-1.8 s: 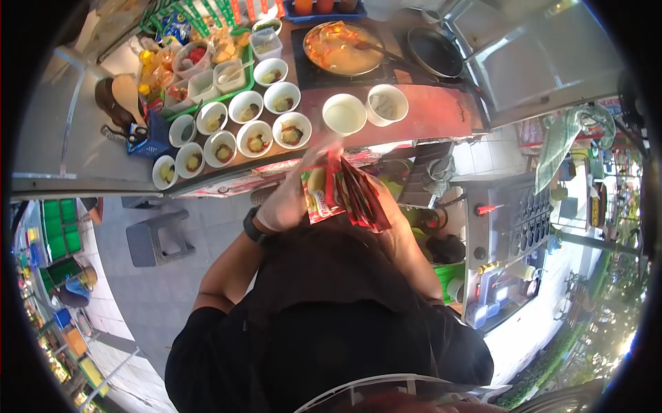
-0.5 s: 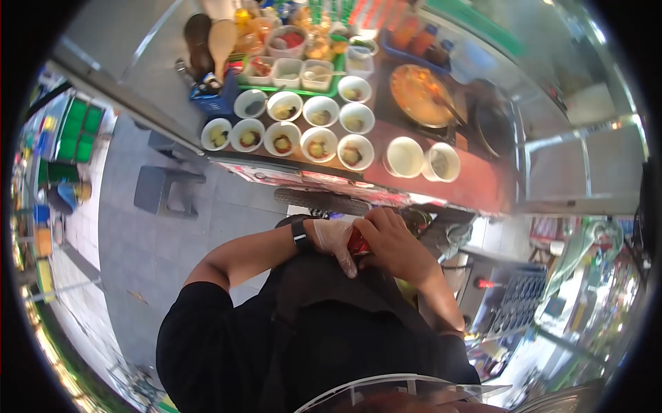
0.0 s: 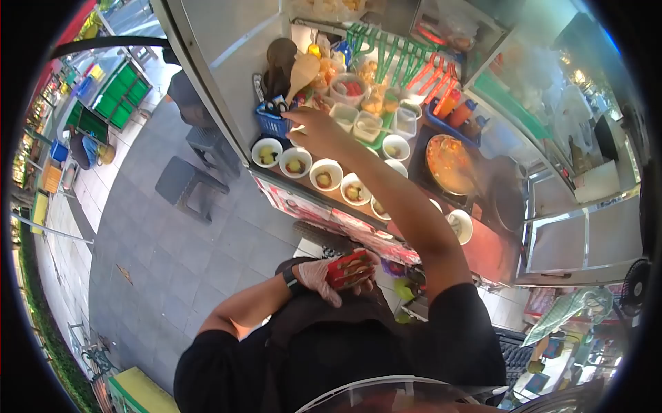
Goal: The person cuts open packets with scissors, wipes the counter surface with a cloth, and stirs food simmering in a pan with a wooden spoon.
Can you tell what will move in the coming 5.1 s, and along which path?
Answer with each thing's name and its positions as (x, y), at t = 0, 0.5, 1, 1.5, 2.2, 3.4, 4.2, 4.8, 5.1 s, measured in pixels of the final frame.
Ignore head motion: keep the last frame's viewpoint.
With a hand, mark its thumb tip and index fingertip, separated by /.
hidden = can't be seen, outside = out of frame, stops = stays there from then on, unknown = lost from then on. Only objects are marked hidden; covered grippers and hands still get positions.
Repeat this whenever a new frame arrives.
bunch of red packets: (350, 271) (338, 278) (391, 268) (516, 276) (497, 253) (502, 257) (501, 261) (497, 262) (495, 265)
black-handled scissors: (275, 107) (272, 83) (414, 219) (536, 264) (538, 262) (512, 279) (512, 281) (507, 281) (507, 280)
left hand: (336, 309)/(376, 264) (340, 263)/(354, 265) (375, 293)/(407, 267) (515, 245)/(514, 271) (494, 238)/(503, 246) (503, 241)/(511, 247) (502, 246)/(509, 254) (498, 247)/(506, 255) (496, 248)/(503, 259)
right hand: (288, 138)/(282, 117) (272, 100)/(273, 98) (411, 263)/(420, 238) (510, 281)/(527, 281) (533, 276)/(531, 272) (504, 291)/(512, 277) (504, 292)/(512, 280) (500, 292)/(508, 280) (500, 290)/(507, 279)

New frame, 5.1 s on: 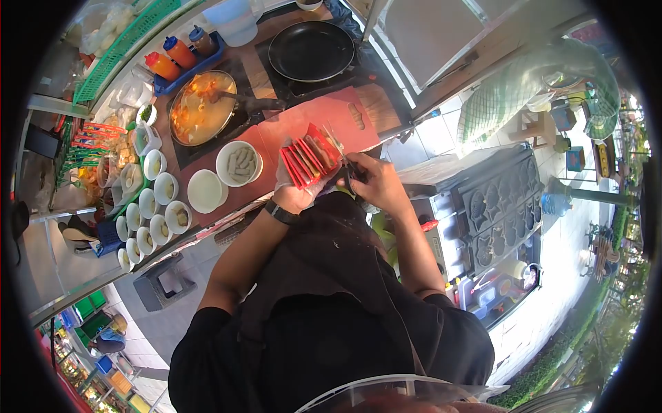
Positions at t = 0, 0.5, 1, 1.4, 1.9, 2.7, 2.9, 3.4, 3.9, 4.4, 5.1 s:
bunch of red packets: (310, 157) (295, 149) (299, 143) (301, 140) (303, 141) (312, 142) (308, 140) (287, 130) (286, 132) (289, 134) (300, 140)
black-handled scissors: (343, 161) (345, 164) (336, 153) (335, 150) (335, 150) (339, 151) (340, 147) (339, 153) (334, 157) (337, 156) (338, 151)
left hand: (287, 141)/(318, 137) (278, 137)/(300, 127) (275, 134)/(300, 121) (272, 132)/(303, 120) (272, 130)/(309, 119) (289, 126)/(322, 124) (285, 126)/(315, 121) (266, 122)/(290, 108) (257, 120)/(281, 108) (270, 120)/(292, 113) (279, 124)/(309, 115)
right hand: (343, 182)/(347, 156) (345, 188)/(348, 161) (340, 176)/(340, 149) (338, 169)/(336, 145) (340, 172)/(337, 147) (340, 167)/(341, 144) (341, 167)/(344, 145) (342, 180)/(341, 149) (343, 184)/(339, 153) (345, 181)/(343, 154) (344, 174)/(341, 144)

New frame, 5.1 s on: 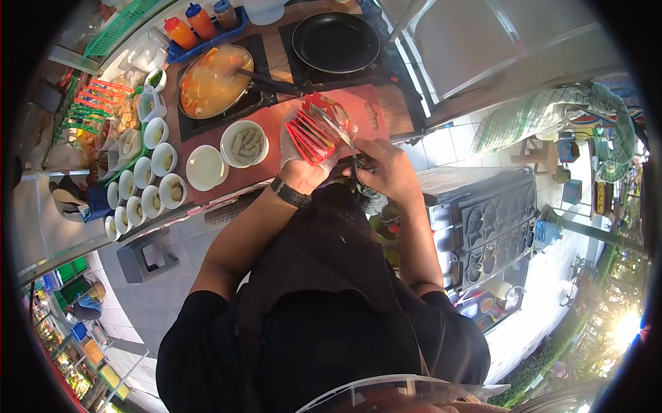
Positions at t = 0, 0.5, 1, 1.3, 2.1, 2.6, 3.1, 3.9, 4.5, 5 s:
left hand: (297, 109)/(330, 105) (298, 111)/(329, 106) (303, 111)/(336, 112) (304, 112)/(336, 111) (300, 113)/(326, 107) (286, 103)/(317, 97) (288, 106)/(322, 101) (298, 107)/(330, 105) (302, 104)/(333, 106) (305, 106)/(336, 106)

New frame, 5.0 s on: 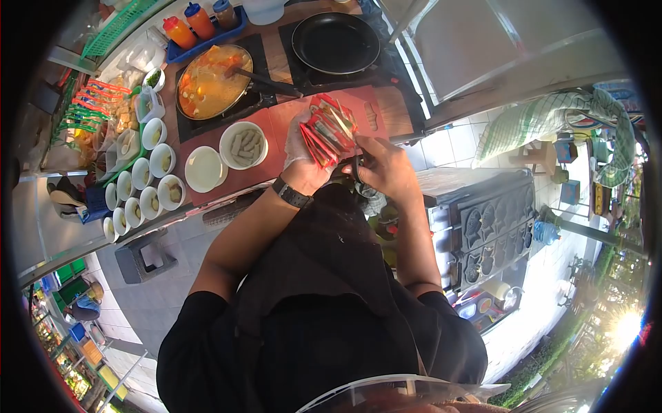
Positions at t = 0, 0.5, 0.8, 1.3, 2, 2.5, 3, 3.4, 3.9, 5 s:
bunch of red packets: (328, 130) (331, 131) (328, 130) (327, 131) (304, 117) (306, 122) (308, 128) (308, 129) (312, 130) (316, 127)
black-handled scissors: (355, 149) (355, 148) (355, 144) (355, 137) (350, 149) (348, 156) (351, 161) (351, 163) (351, 158) (355, 154)
left hand: (306, 109)/(337, 108) (307, 111)/(339, 111) (310, 110)/(337, 109) (310, 112)/(335, 112) (286, 101)/(311, 92) (279, 106)/(314, 94) (283, 108)/(321, 99) (283, 112)/(317, 100) (283, 115)/(321, 105) (283, 114)/(323, 103)
right hand: (353, 170)/(357, 137) (356, 168)/(358, 139) (352, 164)/(359, 138) (356, 160)/(359, 137) (358, 178)/(357, 147) (352, 180)/(350, 152) (352, 195)/(350, 169) (354, 201)/(350, 173) (352, 191)/(354, 158) (354, 181)/(358, 145)

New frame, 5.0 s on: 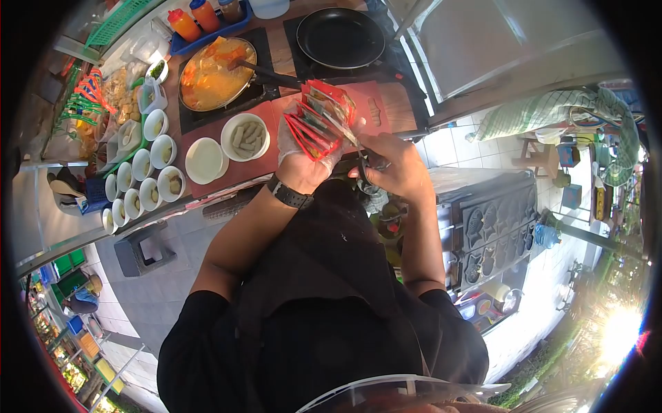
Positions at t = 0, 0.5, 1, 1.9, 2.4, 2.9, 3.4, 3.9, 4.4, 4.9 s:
bunch of red packets: (319, 119) (320, 117) (325, 115) (308, 101) (304, 96) (313, 100) (316, 101) (318, 102) (320, 104) (306, 95)
black-handled scissors: (358, 147) (359, 143) (357, 136) (352, 137) (352, 133) (352, 128) (352, 125) (353, 126) (353, 125) (348, 133)
left hand: (285, 105)/(327, 94) (286, 102)/(327, 93) (297, 95)/(339, 96) (273, 91)/(315, 75) (274, 86)/(311, 72) (287, 89)/(316, 79) (290, 91)/(324, 82) (287, 91)/(328, 83) (292, 94)/(328, 87) (281, 85)/(311, 74)
right hand: (356, 173)/(361, 138) (357, 165)/(360, 134) (358, 158)/(359, 122) (357, 162)/(357, 131) (352, 159)/(356, 127) (358, 149)/(355, 123) (360, 148)/(356, 119) (356, 149)/(354, 117) (355, 143)/(354, 114) (352, 159)/(353, 129)

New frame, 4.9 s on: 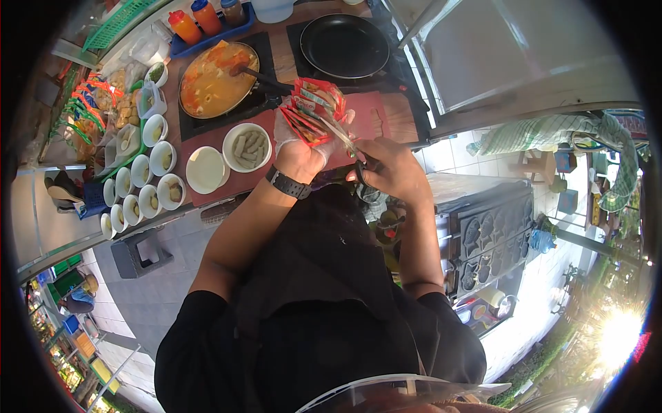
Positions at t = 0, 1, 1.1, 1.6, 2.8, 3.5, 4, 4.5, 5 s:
bunch of red packets: (312, 110) (322, 117) (324, 117) (327, 119) (318, 112) (323, 115) (323, 115) (324, 117) (306, 107)
left hand: (287, 99)/(318, 88) (295, 102)/(327, 95) (298, 103)/(331, 98) (301, 105)/(332, 100) (294, 98)/(326, 92) (294, 103)/(327, 95) (297, 102)/(325, 95) (299, 105)/(329, 97) (285, 95)/(312, 85)
right hand: (357, 175)/(359, 145) (354, 171)/(356, 135) (355, 170)/(356, 131) (359, 164)/(358, 134) (347, 177)/(353, 143) (345, 179)/(355, 144) (357, 171)/(353, 138) (355, 165)/(357, 133) (354, 175)/(363, 141)

